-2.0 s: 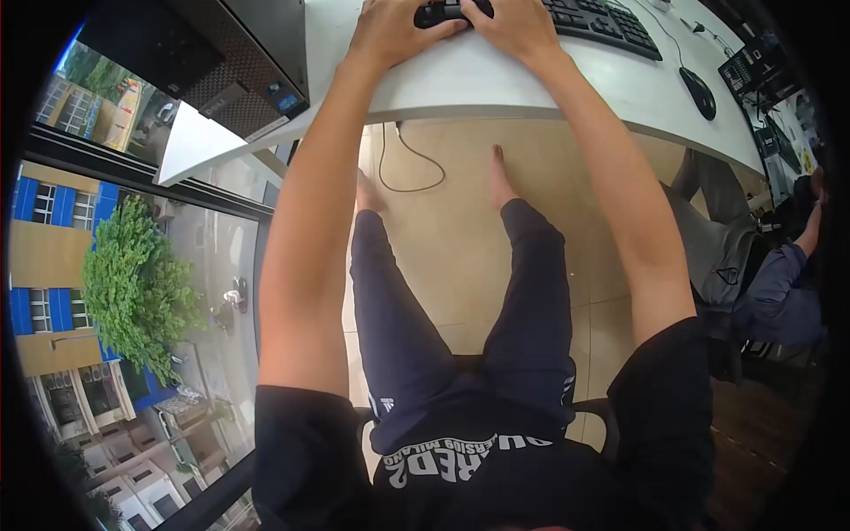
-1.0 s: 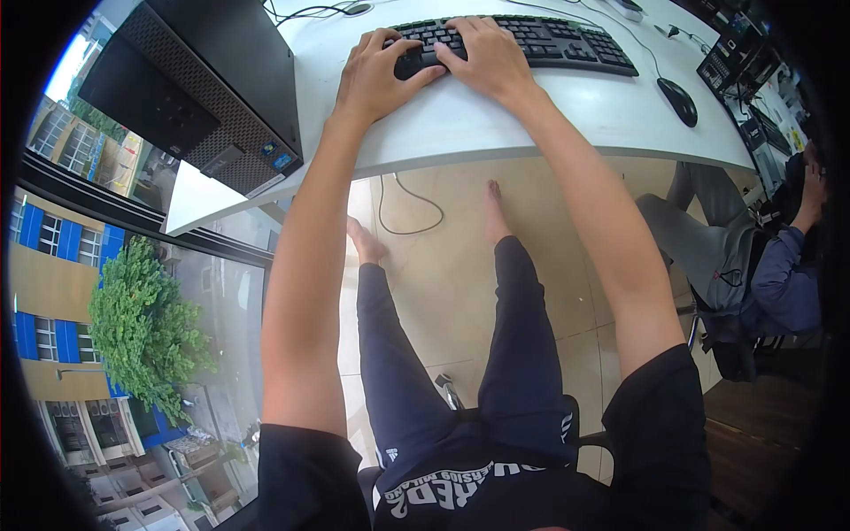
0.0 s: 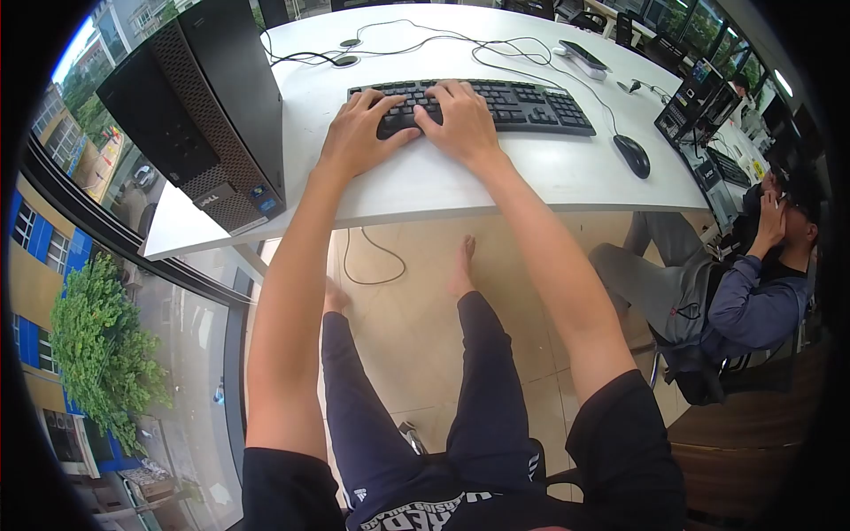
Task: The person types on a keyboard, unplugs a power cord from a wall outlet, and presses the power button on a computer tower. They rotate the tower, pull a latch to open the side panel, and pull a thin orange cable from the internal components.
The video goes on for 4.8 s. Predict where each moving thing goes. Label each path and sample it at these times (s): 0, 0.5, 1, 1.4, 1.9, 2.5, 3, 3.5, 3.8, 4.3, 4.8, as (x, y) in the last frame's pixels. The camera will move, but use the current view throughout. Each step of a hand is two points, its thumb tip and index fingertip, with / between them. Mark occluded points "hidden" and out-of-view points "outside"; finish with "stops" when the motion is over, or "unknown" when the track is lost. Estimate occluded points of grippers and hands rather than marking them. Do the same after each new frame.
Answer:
left hand: (413, 134)/(400, 106) (413, 134)/(398, 104) (416, 134)/(399, 106) (415, 133)/(403, 103) (414, 129)/(405, 99) (416, 130)/(397, 94) (414, 132)/(396, 103) (413, 133)/(404, 101) (491, 264)/(480, 244) (344, 170)/(324, 171) (369, 160)/(356, 159)
right hand: (419, 111)/(427, 98) (421, 109)/(433, 100) (425, 105)/(435, 95) (425, 106)/(437, 103) (429, 102)/(439, 99) (428, 104)/(437, 103) (424, 106)/(436, 96) (415, 305)/(415, 299) (390, 373)/(383, 363) (394, 346)/(394, 340) (389, 326)/(387, 313)

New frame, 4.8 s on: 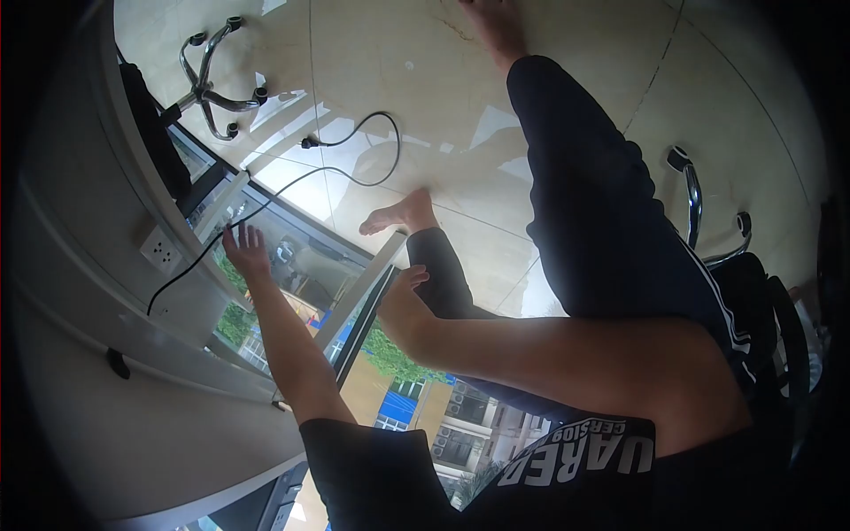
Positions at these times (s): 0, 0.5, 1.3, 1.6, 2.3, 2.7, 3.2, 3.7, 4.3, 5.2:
black power cord: (325, 169) (357, 249) (376, 346) (384, 329) (423, 303) (424, 293) (301, 177) (291, 223) (294, 224) (292, 212)
left hand: (224, 227)/(229, 223) (324, 273)/(328, 265) (393, 341)/(399, 322) (382, 380)/(374, 377) (446, 380)/(454, 372) (422, 380)/(411, 377) (247, 266)/(269, 237) (171, 256)/(180, 250) stops
right hand: (429, 320)/(415, 296) (416, 294)/(402, 273) (322, 331)/(353, 317) (397, 269)/(395, 240) (306, 161)/(311, 176) (270, 65)/(274, 85) (328, 301)/(329, 278) (362, 305)/(355, 288) (374, 324)/(363, 300) (367, 322)/(361, 306)

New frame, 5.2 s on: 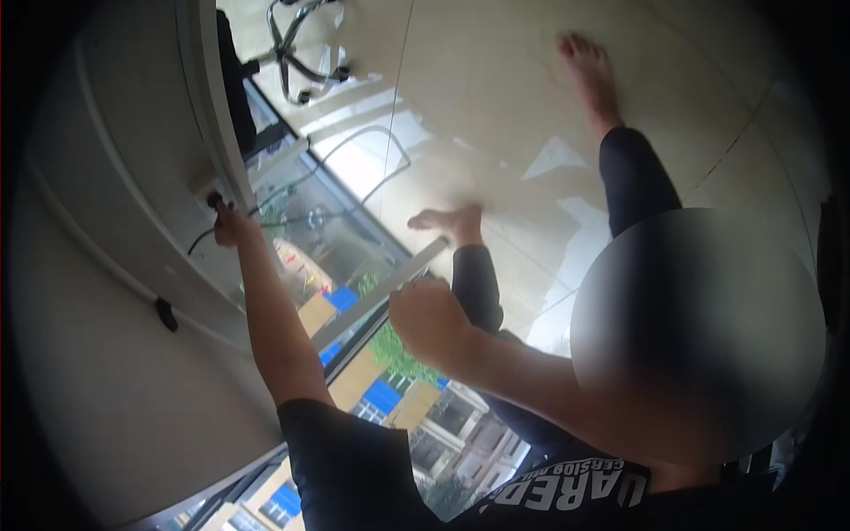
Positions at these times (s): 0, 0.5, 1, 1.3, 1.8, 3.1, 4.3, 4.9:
black power cord: (361, 203) (342, 198) (351, 191) hidden hidden hidden hidden hidden
left hand: (218, 201)/(228, 203) (219, 199)/(228, 200) (255, 199)/(269, 194) (312, 247)/(321, 241) (280, 435)/(289, 380) (235, 458)/(217, 447) (187, 364)/(178, 356) (189, 357)/(187, 349)
right hand: (413, 326)/(411, 310) (440, 322)/(438, 302) (407, 327)/(406, 314) (422, 286)/(418, 272) (393, 271)/(383, 251) (201, 386)/(172, 387) (181, 356)/(161, 347) (176, 357)/(154, 354)

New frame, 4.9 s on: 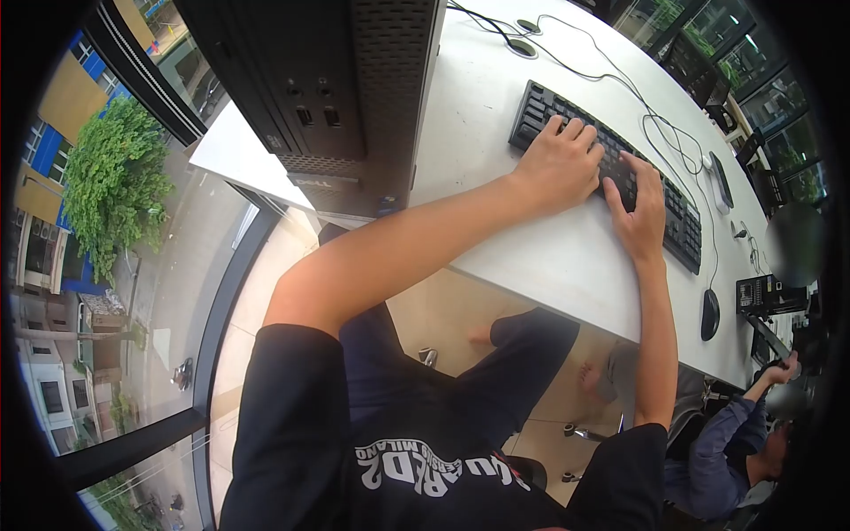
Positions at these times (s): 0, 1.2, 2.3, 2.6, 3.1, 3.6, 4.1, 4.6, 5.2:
left hand: (592, 171)/(586, 157) (596, 173)/(601, 151) (594, 166)/(595, 146) (593, 166)/(592, 139) (588, 161)/(581, 124) (570, 134)/(566, 87) (574, 133)/(572, 76) (583, 144)/(584, 87) (578, 144)/(580, 88)
right hand: (610, 181)/(625, 154) (607, 182)/(617, 160) (610, 184)/(625, 163) (612, 181)/(631, 160) (635, 173)/(664, 154) (645, 176)/(676, 152) (641, 175)/(666, 155) (645, 176)/(675, 155) (681, 196)/(706, 172)

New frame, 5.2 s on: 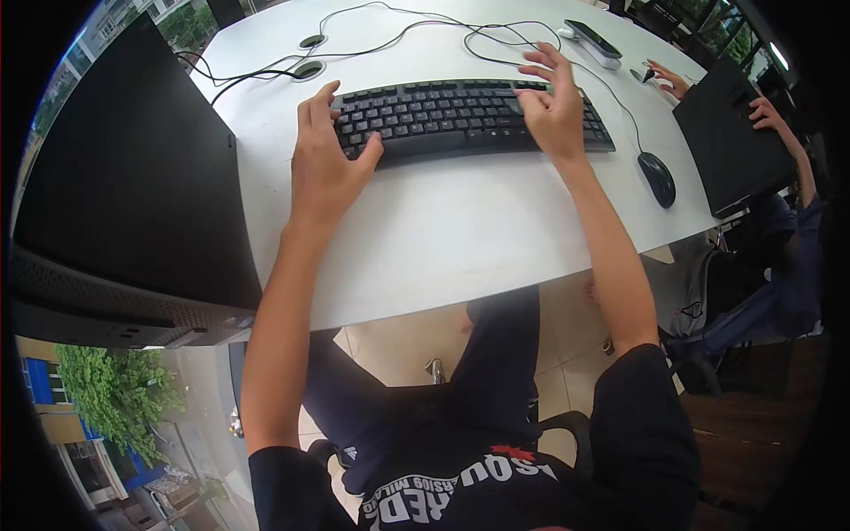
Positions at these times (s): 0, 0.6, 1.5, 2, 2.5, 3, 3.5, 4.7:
left hand: (375, 134)/(337, 84) (362, 128)/(315, 74) (397, 138)/(362, 87) (399, 142)/(374, 93) (413, 137)/(386, 113) (403, 137)/(379, 109) (395, 138)/(370, 98) (410, 137)/(385, 115)
right hand: (529, 91)/(540, 46) (478, 122)/(479, 68) (469, 126)/(475, 70) (459, 128)/(466, 95) (448, 134)/(462, 109) (464, 113)/(483, 63) (466, 118)/(479, 60) (445, 130)/(459, 109)

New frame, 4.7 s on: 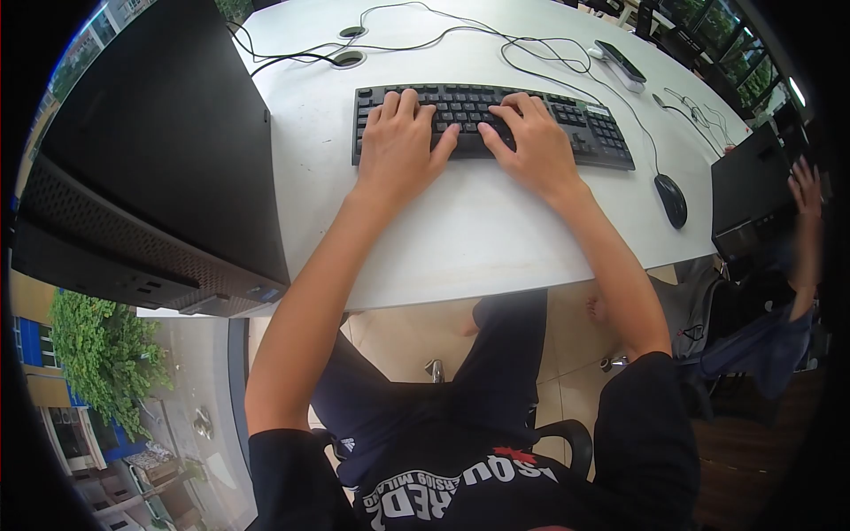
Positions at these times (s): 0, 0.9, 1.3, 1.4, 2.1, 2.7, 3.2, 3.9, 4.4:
left hand: (451, 132)/(428, 109) (456, 129)/(442, 98) (408, 110)/(382, 70) (413, 114)/(392, 66) (426, 111)/(401, 69) (437, 113)/(412, 85) (455, 123)/(417, 109) (450, 117)/(432, 96) (456, 113)/(450, 97)
right hand: (484, 130)/(497, 112) (491, 126)/(503, 89) (496, 121)/(522, 71) (489, 124)/(518, 66) (486, 129)/(511, 70) (481, 126)/(498, 81) (469, 116)/(494, 107) (465, 119)/(472, 89) (470, 113)/(467, 100)

